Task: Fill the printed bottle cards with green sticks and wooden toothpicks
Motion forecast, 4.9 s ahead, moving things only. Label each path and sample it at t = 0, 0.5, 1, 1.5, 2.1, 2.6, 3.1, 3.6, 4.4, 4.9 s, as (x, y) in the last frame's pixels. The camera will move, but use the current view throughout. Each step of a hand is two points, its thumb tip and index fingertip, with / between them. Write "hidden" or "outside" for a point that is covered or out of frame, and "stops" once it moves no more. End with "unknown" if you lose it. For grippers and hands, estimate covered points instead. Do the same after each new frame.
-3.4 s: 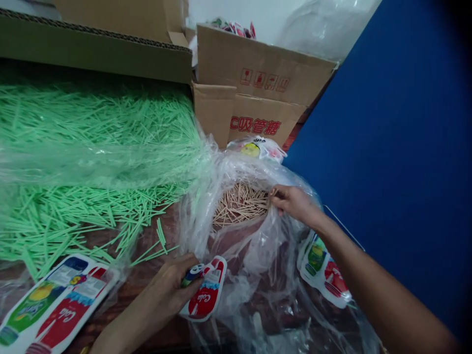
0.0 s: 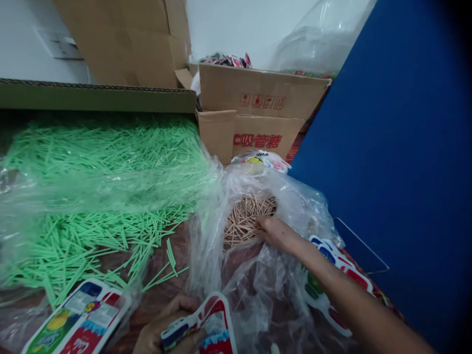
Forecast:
printed cola and lemon bottle card: hidden hidden hidden (198, 339) (200, 347) (216, 326) (216, 331) (211, 312) (210, 294) (209, 292)
small bunch of wooden toothpicks: hidden hidden (249, 213) (242, 230) (242, 232) (247, 245) (237, 261) (221, 288) (222, 276) (222, 276)
right hand: (259, 231)/(256, 232) (252, 225)/(248, 227) (242, 221)/(240, 220) (239, 233)/(236, 233) (239, 236)/(236, 241) (246, 238)/(242, 235) (233, 262)/(229, 257) (228, 267)/(213, 256) (216, 292)/(215, 272) (217, 295)/(214, 272)

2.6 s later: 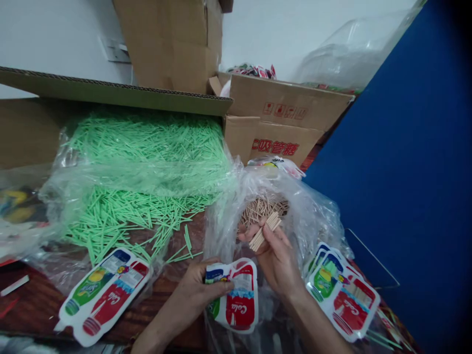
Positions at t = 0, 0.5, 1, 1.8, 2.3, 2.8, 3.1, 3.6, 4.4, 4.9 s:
printed cola and lemon bottle card: (232, 294) (234, 296) (230, 280) (227, 269) (227, 267) (316, 288) (343, 295) (341, 296) (347, 308) (352, 315)
stack of filled bottle cards: (341, 290) (341, 290) (341, 290) (341, 290) (341, 290) (341, 290) (341, 290) (334, 287) (338, 297) (340, 303)
small bunch of wooden toothpicks: (265, 231) (254, 244) (240, 263) (239, 256) (239, 256) (339, 285) (362, 292) (358, 294) (367, 311) (374, 325)
left hand: (234, 283)/(228, 288) (237, 284)/(239, 275) (234, 268)/(234, 268) (231, 263)/(227, 252) (232, 258)/(227, 261) (305, 286)/(304, 269) (335, 287)/(344, 265) (340, 288)/(346, 253) (333, 298)/(329, 251) (334, 304)/(338, 274)
right hand: (265, 225)/(261, 223) (251, 244)/(246, 240) (247, 247)/(233, 237) (233, 267)/(232, 252) (235, 269)/(232, 252) (337, 291)/(328, 277) (366, 300)/(358, 290) (361, 263)/(349, 258) (368, 276)/(361, 268) (383, 288)/(370, 273)

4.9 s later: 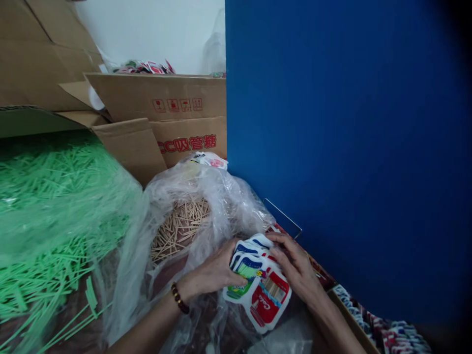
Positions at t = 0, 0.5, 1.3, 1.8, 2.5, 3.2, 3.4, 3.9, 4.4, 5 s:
stack of filled bottle cards: (258, 278) (254, 277) (258, 268) (267, 260) (270, 263) (265, 272) (265, 266) (266, 268) (263, 266) (225, 257)
left hand: (246, 287)/(250, 252) (239, 292)/(238, 251) (250, 290)/(236, 238) (256, 282)/(246, 239) (261, 290)/(246, 237) (261, 304)/(246, 243) (262, 293)/(248, 241) (261, 297)/(249, 246) (254, 286)/(245, 248) (206, 295)/(199, 240)

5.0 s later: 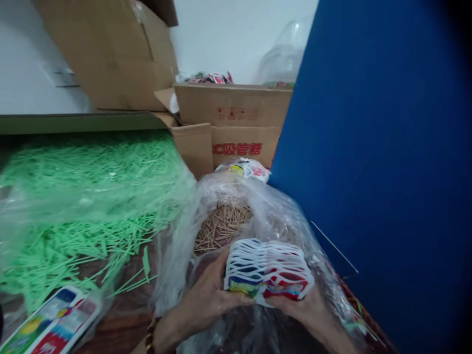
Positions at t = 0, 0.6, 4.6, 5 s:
stack of filled bottle cards: (268, 270) (44, 330) hidden hidden
clear plastic bag of toothpicks: (232, 239) (232, 239) (232, 239) (223, 258)
right hand: (268, 297)/(267, 258) (73, 332)/(74, 301) outside (228, 294)/(228, 283)

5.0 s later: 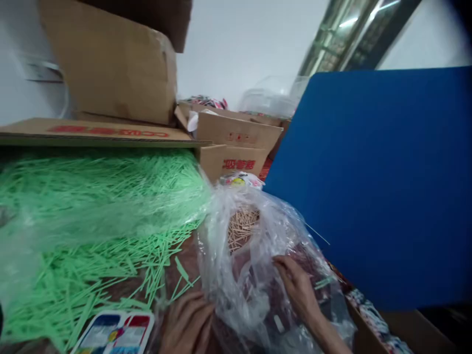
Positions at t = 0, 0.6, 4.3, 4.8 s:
clear plastic bag of toothpicks: (254, 251) (257, 242) (276, 226) (258, 239)
right hand: (279, 267)/(272, 263) (306, 241)/(309, 238) (307, 232)/(299, 223) (319, 244)/(313, 245)

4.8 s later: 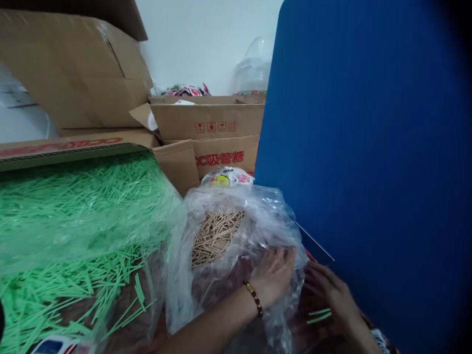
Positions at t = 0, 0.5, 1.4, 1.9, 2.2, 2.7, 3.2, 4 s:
left hand: (289, 280)/(298, 250) (237, 267)/(243, 250) (263, 310)/(265, 285) (263, 336)/(257, 297) (256, 325)/(259, 312) outside/(146, 340) outside outside
right hand: (310, 265)/(305, 263) (264, 323)/(259, 329) (258, 210)/(259, 205) (256, 224)/(254, 218) (259, 246)/(256, 240) (204, 285)/(195, 277) (122, 353)/(122, 345) (124, 297)/(125, 299)

